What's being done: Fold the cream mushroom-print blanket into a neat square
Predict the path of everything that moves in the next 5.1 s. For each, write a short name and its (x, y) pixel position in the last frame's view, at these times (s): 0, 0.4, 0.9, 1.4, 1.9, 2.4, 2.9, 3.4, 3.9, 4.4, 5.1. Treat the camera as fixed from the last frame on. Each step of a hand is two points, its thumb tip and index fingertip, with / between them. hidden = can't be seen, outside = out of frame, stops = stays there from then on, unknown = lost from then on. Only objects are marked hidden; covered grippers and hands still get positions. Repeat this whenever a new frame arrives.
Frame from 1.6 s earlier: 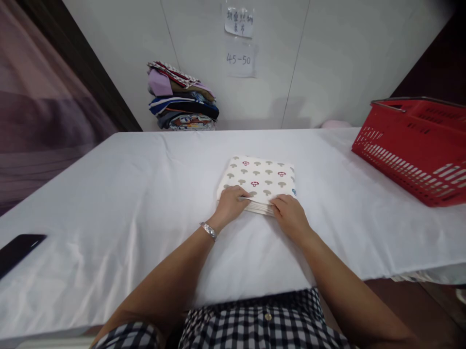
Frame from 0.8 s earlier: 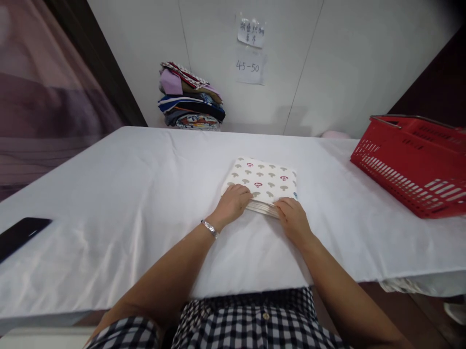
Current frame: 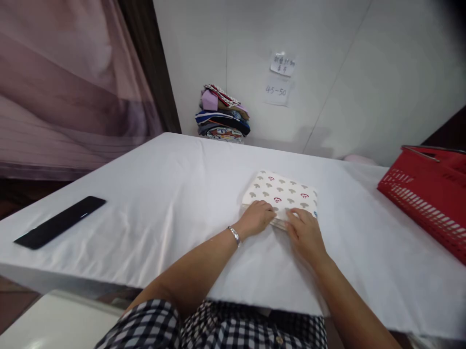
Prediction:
cream mushroom-print blanket: (282, 197) (283, 200) (285, 199) (287, 205) (284, 205) (282, 205) (288, 207) (300, 151) (282, 209) (279, 210) (277, 212)
left hand: (274, 217)/(275, 220) (252, 196)/(249, 199) (260, 205)/(254, 202) (280, 206)/(277, 193) (279, 200)/(271, 190) (269, 190)/(262, 180) (267, 182)/(262, 185) (275, 149)/(271, 134) (245, 224)/(257, 222) (268, 215)/(265, 200) (265, 194)/(258, 185)
right hand: (288, 224)/(284, 215) (280, 230)/(279, 213) (302, 229)/(296, 215) (298, 208)/(298, 195) (295, 200)/(299, 191) (296, 192)/(298, 184) (303, 187)/(302, 188) (330, 159)/(330, 143) (325, 238)/(312, 222) (285, 217)/(285, 203) (290, 197)/(295, 187)

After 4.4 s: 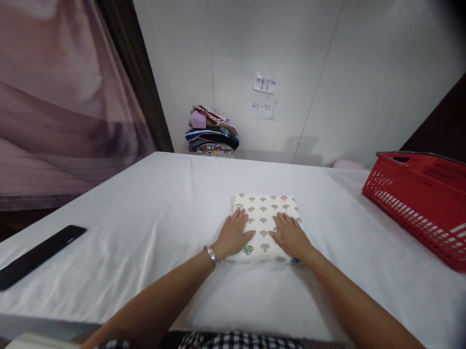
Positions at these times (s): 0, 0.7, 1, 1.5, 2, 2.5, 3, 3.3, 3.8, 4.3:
cream mushroom-print blanket: (264, 225) (264, 227) (264, 226) (265, 226) (287, 224) (282, 219) (279, 225) (279, 225) (274, 216) (272, 216)
left hand: (253, 231)/(251, 216) (250, 210)/(244, 200) (248, 207)/(245, 201) (237, 207)/(231, 197) (246, 221)/(242, 218) (265, 237)/(261, 234) (241, 205)/(241, 204) (248, 207)/(247, 208) (249, 231)/(244, 221) (260, 238)/(263, 236)
right hand: (270, 232)/(271, 217) (276, 210)/(282, 200) (278, 210)/(282, 200) (296, 240)/(303, 223) unknown

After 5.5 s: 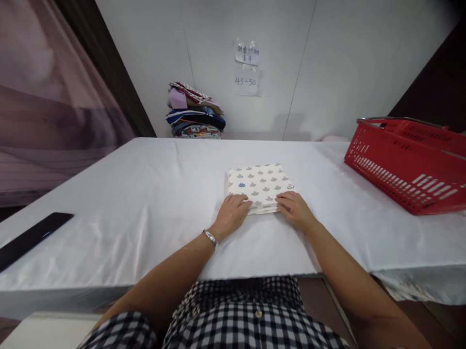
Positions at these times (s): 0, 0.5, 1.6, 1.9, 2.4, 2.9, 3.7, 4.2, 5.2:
left hand: (247, 208)/(252, 204) (239, 206)/(248, 207) (249, 206)/(250, 209) (248, 205)/(249, 209) (244, 205)/(248, 210) (247, 208)/(252, 205) (243, 206)/(252, 202) (241, 208)/(252, 205) (233, 211)/(231, 206)
right hand: (280, 205)/(273, 201) (282, 202)/(276, 201) (280, 202)/(274, 201) (277, 205)/(270, 197) (276, 204)/(269, 202) (275, 207)/(268, 202) (280, 202)/(275, 198) (281, 206)/(275, 204) (249, 213)/(245, 211)

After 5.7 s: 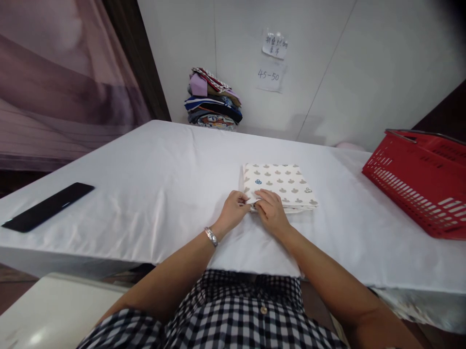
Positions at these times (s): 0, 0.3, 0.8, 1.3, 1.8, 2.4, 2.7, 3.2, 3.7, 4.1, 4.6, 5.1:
left hand: (248, 205)/(248, 201) (248, 204)/(247, 201) (249, 203)/(249, 202) (250, 206)/(252, 205) (248, 205)/(249, 205) (253, 205)/(249, 204) (248, 207)/(248, 204) (247, 206)/(250, 203) (255, 204)/(258, 200) (256, 203)/(261, 202) (261, 205)/(264, 203) (262, 204)/(273, 201)
right hand: (258, 205)/(254, 207) (258, 205)/(253, 200) (260, 205)/(252, 204) (260, 205)/(253, 203) (262, 205)/(256, 200) (316, 206)/(309, 198) (322, 208)/(315, 200) (314, 206)/(308, 202) (301, 212)/(295, 205) (293, 208)/(288, 203) (294, 207)/(288, 203) (295, 204)/(291, 204)

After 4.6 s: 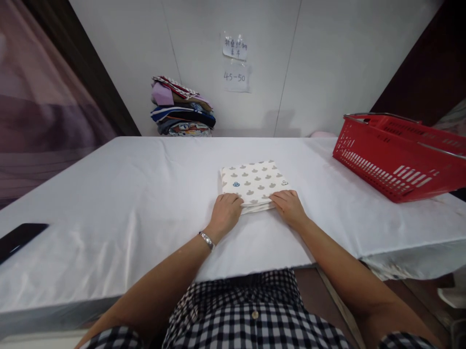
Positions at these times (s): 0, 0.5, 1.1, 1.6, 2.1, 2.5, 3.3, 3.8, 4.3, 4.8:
left hand: (241, 206)/(244, 204) (241, 206)/(253, 200) (249, 209)/(250, 205) (247, 206)/(248, 205) (248, 212)/(249, 206) (243, 203)/(247, 202) (245, 213)/(249, 202) (240, 206)/(246, 199) (235, 205)/(245, 201) (252, 206)/(251, 198)

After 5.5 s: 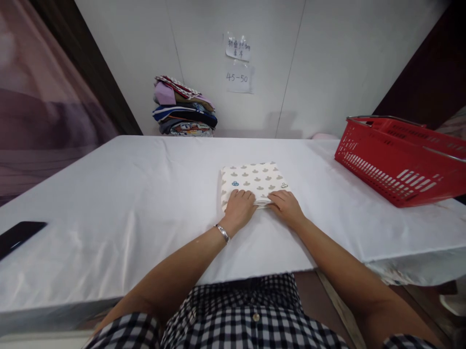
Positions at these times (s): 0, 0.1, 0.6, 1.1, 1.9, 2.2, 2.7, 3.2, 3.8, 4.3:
left hand: (256, 205)/(253, 202) (255, 204)/(253, 202) (249, 203)/(254, 203) (243, 206)/(253, 201) (230, 214)/(233, 200) (224, 211)/(234, 199) (232, 213)/(234, 199) (224, 208)/(233, 199) (249, 206)/(249, 192) (250, 210)/(248, 194)
right hand: (268, 204)/(266, 198) (268, 204)/(266, 198) (273, 202)/(271, 198) (276, 203)/(274, 201) (276, 204)/(275, 201) (277, 204)/(275, 201) (275, 205)/(274, 201) (275, 205)/(273, 202) (275, 207)/(272, 204) (246, 195)/(247, 185)

